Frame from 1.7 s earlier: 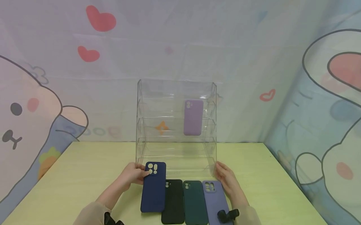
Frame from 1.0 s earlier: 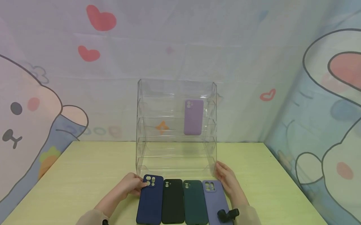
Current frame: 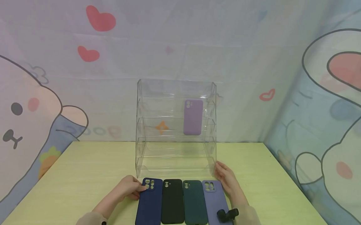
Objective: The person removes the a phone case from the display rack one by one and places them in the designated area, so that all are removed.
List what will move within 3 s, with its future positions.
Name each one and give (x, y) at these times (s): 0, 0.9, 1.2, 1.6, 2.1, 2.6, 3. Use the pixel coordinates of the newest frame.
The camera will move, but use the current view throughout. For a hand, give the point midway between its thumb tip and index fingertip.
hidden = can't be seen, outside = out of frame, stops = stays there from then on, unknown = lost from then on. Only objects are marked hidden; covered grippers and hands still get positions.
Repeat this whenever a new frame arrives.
left hand: (146, 184) (145, 183) (151, 176) (161, 163) (168, 145) (172, 129) (175, 120)

